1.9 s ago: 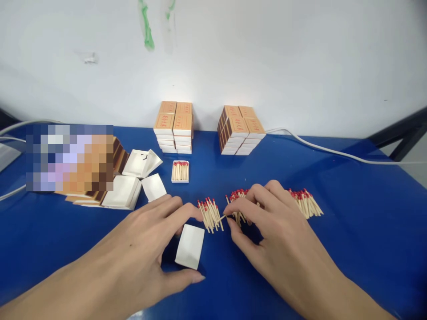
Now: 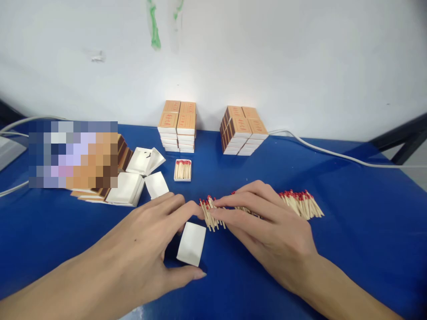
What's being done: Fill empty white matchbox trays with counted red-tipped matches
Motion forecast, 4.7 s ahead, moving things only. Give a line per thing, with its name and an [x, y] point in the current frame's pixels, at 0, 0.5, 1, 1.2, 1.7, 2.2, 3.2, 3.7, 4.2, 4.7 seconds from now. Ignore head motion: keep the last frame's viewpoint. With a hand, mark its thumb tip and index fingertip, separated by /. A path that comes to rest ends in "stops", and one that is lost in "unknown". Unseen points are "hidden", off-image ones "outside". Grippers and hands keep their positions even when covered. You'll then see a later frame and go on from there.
left hand: [195, 264]/[200, 228] [195, 262]/[201, 228] [196, 261]/[195, 218] [194, 260]/[199, 212] [195, 261]/[198, 214] [196, 259]/[205, 213] [196, 260]/[206, 213] [197, 259]/[205, 211] stops
right hand: [226, 213]/[212, 216] [230, 210]/[214, 220] [232, 200]/[229, 206] [230, 202]/[229, 212] [236, 205]/[234, 210] [228, 194]/[234, 210] [242, 207]/[242, 217] [241, 201]/[242, 211] [246, 201]/[242, 210] [246, 200]/[244, 209]

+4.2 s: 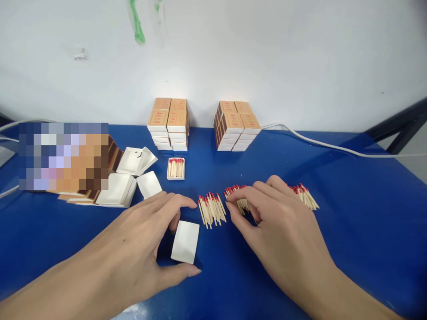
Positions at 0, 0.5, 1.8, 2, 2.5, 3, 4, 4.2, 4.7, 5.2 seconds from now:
red-tipped match: hidden hidden hidden [231, 196] [228, 199] [229, 201] [225, 203] [224, 203] hidden hidden
right hand: [239, 198]/[236, 207] [240, 196]/[238, 206] [232, 200]/[233, 212] [240, 195]/[238, 202] [241, 197]/[240, 208] [232, 197]/[236, 204] [233, 197]/[237, 210] [236, 198]/[246, 217] [235, 198]/[236, 207] [235, 201]/[236, 211]

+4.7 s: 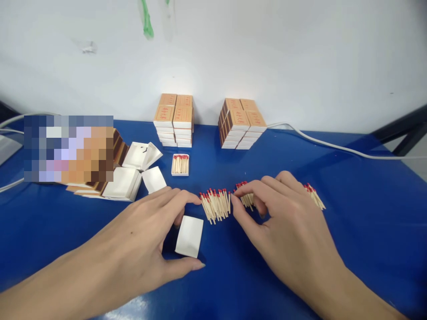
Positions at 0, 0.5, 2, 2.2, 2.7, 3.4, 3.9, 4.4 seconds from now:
red-tipped match: hidden hidden [233, 191] [232, 192] [230, 201] [231, 202] hidden hidden
left hand: [199, 253]/[203, 206] [198, 254]/[202, 209] [195, 253]/[201, 207] [196, 253]/[200, 207] [194, 252]/[197, 199] [196, 247]/[187, 205] [196, 261]/[197, 221] [204, 256]/[185, 218]
right hand: [240, 195]/[240, 203] [239, 198]/[240, 207] [238, 191]/[243, 198] [239, 193]/[242, 198] [236, 197]/[241, 208] [244, 193]/[247, 207] [238, 196]/[240, 207] [232, 200]/[236, 207]

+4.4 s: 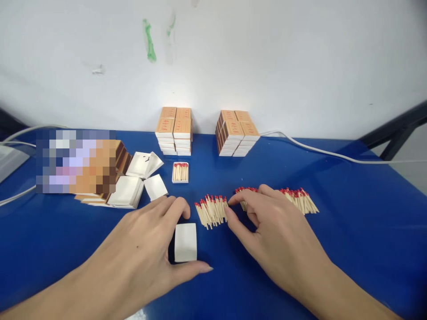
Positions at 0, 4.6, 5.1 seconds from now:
white matchbox tray: [185, 243] [188, 251] [188, 251]

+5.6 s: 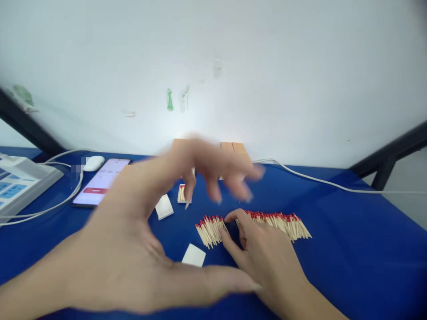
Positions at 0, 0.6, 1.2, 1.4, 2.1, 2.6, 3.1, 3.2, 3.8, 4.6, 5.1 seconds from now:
white matchbox tray: [193, 259] [193, 259] [189, 270] [189, 270] [197, 275] [202, 274] [201, 277] [201, 277] [207, 271] [204, 264] [205, 281]
small bunch of red-tipped matches: hidden [222, 225] [222, 225] [222, 225] [224, 225] [226, 226] [226, 228] [225, 222] [200, 265] [205, 258] [207, 273]
left hand: [230, 254]/[243, 205] [170, 308]/[212, 243] [187, 304]/[199, 260] [180, 303]/[191, 268] [181, 315]/[207, 262] [178, 307]/[209, 262] [184, 300]/[204, 262] [183, 300]/[204, 262] [196, 285]/[196, 275] [194, 272]/[200, 263] [186, 296]/[190, 278]
right hand: [226, 226]/[230, 227] [224, 219]/[229, 226] [225, 219]/[228, 226] [223, 219]/[227, 226] [225, 219]/[228, 226] [236, 221]/[236, 235] [237, 221]/[239, 238] [235, 219]/[237, 234] [205, 265]/[207, 270] [209, 255]/[211, 258] [222, 227]/[222, 230]

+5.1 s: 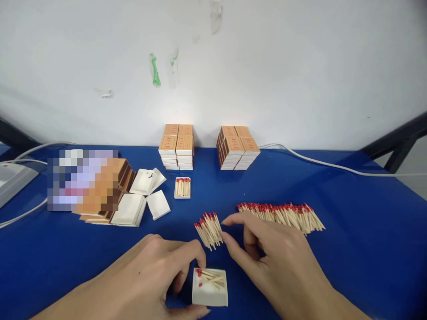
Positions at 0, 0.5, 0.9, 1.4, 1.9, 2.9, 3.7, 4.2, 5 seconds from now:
white matchbox tray: [209, 287] [211, 286] [211, 286] [211, 286] [211, 286] [213, 283] [218, 295] [217, 287] [215, 262]
small bunch of red-tipped matches: [210, 278] [210, 278] [210, 278] [210, 278] [210, 278] [210, 271] [217, 284] [215, 278] [214, 254]
small bunch of red-tipped matches: [218, 228] [218, 228] [220, 222] [224, 220] [206, 274] [209, 291] [219, 306] [218, 297] [216, 270]
bunch of red-tipped matches: [208, 232] [208, 232] [208, 232] [208, 232] [208, 232] [208, 232] [208, 232] [219, 227] [223, 228]
left hand: [189, 304]/[192, 284] [198, 259]/[198, 248] [199, 270]/[210, 239] [190, 313]/[198, 253] [181, 292]/[180, 280] [191, 286]/[190, 282] [188, 301]/[196, 284] [190, 292]/[196, 281] [195, 268]/[201, 247]
right hand: [227, 227]/[226, 229] [220, 223]/[224, 229] [235, 222]/[230, 230] [242, 218]/[236, 227] [217, 268]/[220, 274] [216, 287]/[213, 296] [214, 233]/[228, 221] [226, 221]/[230, 232] [233, 221]/[233, 229]

